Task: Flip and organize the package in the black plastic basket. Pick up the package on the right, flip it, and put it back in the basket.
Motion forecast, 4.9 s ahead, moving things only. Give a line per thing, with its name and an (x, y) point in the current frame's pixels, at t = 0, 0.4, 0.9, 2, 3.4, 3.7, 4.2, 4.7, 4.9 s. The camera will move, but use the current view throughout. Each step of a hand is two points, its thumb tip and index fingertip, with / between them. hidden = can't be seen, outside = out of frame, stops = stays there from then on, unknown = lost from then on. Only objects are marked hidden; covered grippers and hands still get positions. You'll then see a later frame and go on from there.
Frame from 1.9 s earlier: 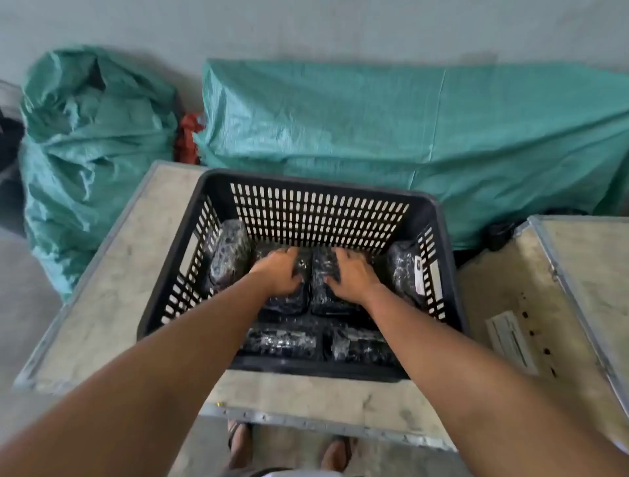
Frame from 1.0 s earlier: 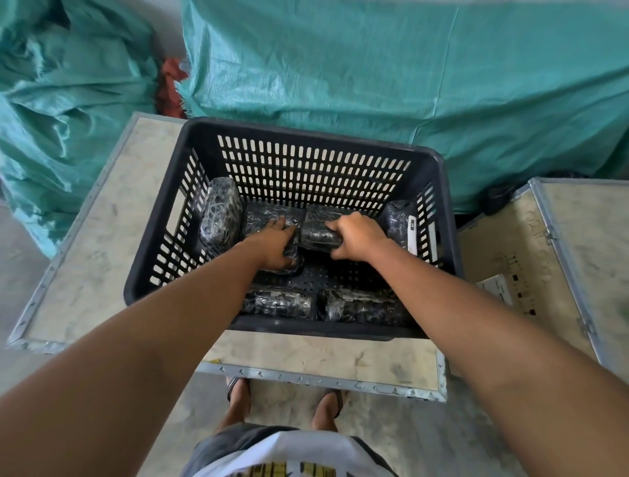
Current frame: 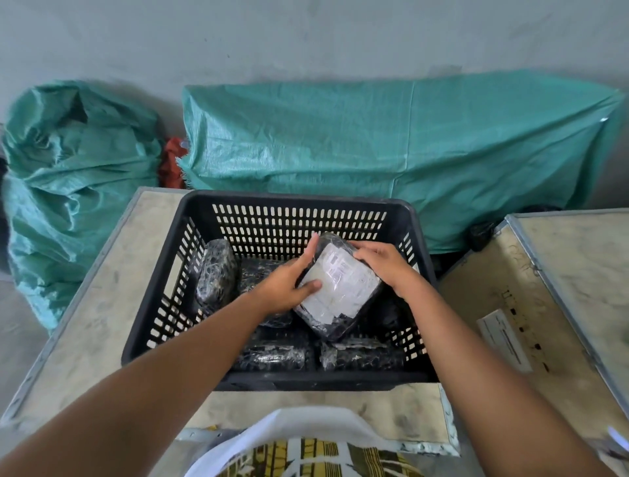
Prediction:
black plastic-wrapped package with white label: (336, 286) (327, 282) (326, 274) (331, 277) (337, 308) stops
dark gray mailer package with shipping label: (393, 310) (393, 310) (393, 310) (393, 310) (364, 240) (342, 229) (331, 234) (332, 251) (328, 263)
left hand: (324, 282)/(315, 235) (314, 278)/(311, 241) (319, 279)/(301, 243) (315, 310)/(323, 283) (365, 295)/(334, 218) (328, 260)/(331, 215) (293, 216)/(308, 187) (323, 248)/(316, 213) (328, 274)/(314, 230)
right hand: (352, 253)/(342, 243) (340, 251)/(346, 229) (330, 291)/(336, 241) (345, 264)/(349, 243) (380, 212)/(394, 202) (378, 194)/(381, 185) (353, 233)/(365, 186) (341, 263)/(348, 222) (334, 279)/(343, 242)

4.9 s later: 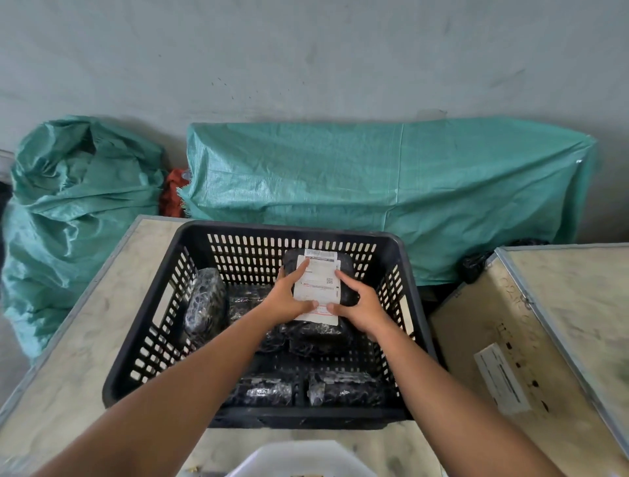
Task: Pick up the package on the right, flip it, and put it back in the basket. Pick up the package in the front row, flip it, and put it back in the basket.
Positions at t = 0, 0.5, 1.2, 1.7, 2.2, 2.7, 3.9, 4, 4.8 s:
dark gray mailer package with shipping label: (318, 293) (317, 303) (317, 342) stops
black plastic-wrapped package with white label: (345, 388) (345, 388) (345, 388) (341, 371) (338, 359) (341, 304) (324, 293) stops
left hand: (318, 305)/(306, 260) (304, 343)/(298, 287) (323, 357)/(330, 322) (314, 381)/(329, 337) (315, 357)/(336, 333) (300, 261)/(312, 234) (309, 317)/(299, 266) (310, 317)/(301, 268) (277, 286)/(272, 262)
right hand: (324, 310)/(334, 273) (329, 315)/(339, 286) (358, 381)/(353, 344) (364, 356)/(356, 341) (364, 348)/(356, 326) (362, 346)/(374, 298) (340, 304)/(340, 269) (340, 306)/(341, 272) (341, 303)/(346, 278)

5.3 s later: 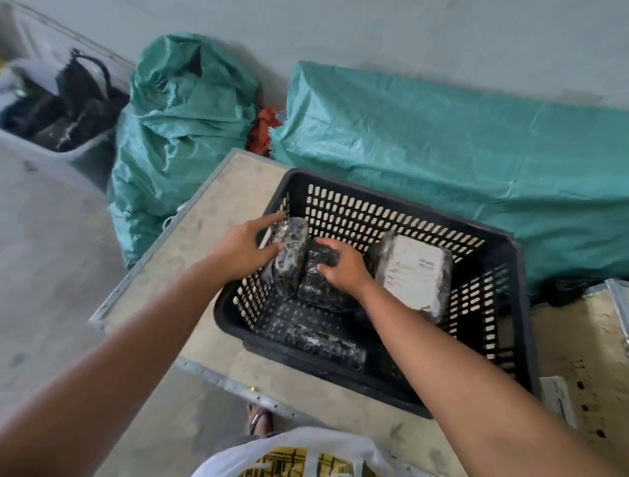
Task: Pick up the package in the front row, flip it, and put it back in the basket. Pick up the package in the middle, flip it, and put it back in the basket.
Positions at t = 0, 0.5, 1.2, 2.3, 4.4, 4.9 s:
black plastic-wrapped package with white label: (326, 277) (329, 273) (330, 256) (358, 245) (336, 269) (329, 271)
left hand: (280, 245)/(284, 213) (261, 237)/(282, 211) (261, 237)/(283, 211) (332, 240)/(339, 211) (304, 278)/(313, 260) (288, 225)/(287, 196)
right hand: (319, 268)/(319, 242) (323, 320)/(318, 259) (332, 253)/(340, 222) (377, 253)/(390, 206) (350, 283)/(348, 272) (331, 263)/(337, 245)

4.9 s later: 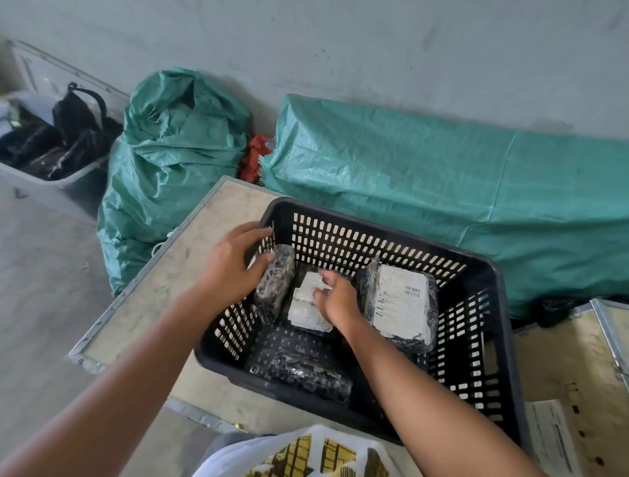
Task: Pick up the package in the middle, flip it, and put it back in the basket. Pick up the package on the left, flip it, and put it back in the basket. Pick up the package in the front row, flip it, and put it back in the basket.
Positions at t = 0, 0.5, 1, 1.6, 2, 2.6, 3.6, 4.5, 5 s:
black plastic-wrapped package with white label: (313, 300) (315, 320) stops
black plastic-wrapped package with white label: (274, 281) (269, 283) (273, 285) (345, 286) (354, 299) (327, 267) (325, 284) (331, 317) (331, 317)
left hand: (271, 256)/(270, 227) (249, 271)/(251, 238) (249, 271)/(259, 244) (298, 250)/(301, 218) (306, 267)/(321, 238) (308, 257)/(314, 235) (303, 299)/(310, 260) (297, 372)/(315, 353) (277, 377)/(315, 338)
right hand: (317, 290)/(322, 272) (256, 288)/(269, 266) (271, 286)/(285, 258) (373, 259)/(358, 222) (412, 239)/(389, 212) (336, 289)/(354, 240) (329, 306)/(348, 275) (342, 372)/(331, 350) (341, 379)/(328, 365)

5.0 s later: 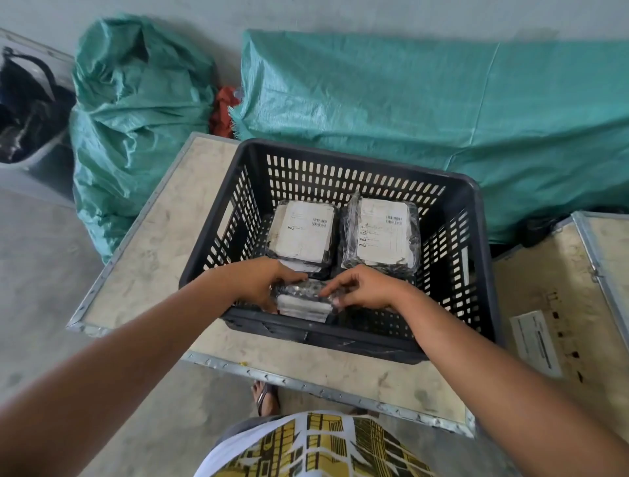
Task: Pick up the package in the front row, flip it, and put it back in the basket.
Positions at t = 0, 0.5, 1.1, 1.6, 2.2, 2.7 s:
black plastic-wrapped package with white label: (306, 300) (316, 277) (315, 222) (308, 206) (315, 219) (314, 219)
left hand: (270, 313)/(303, 275) (289, 278)/(315, 252) (277, 183)/(278, 145) (296, 224)/(289, 173) (300, 234)/(296, 198) (299, 234)/(295, 200)
right hand: (330, 307)/(316, 295) (346, 281)/(338, 268) (340, 240)/(341, 199) (321, 212)/(322, 176) (322, 227)/(330, 204) (321, 226)/(332, 203)

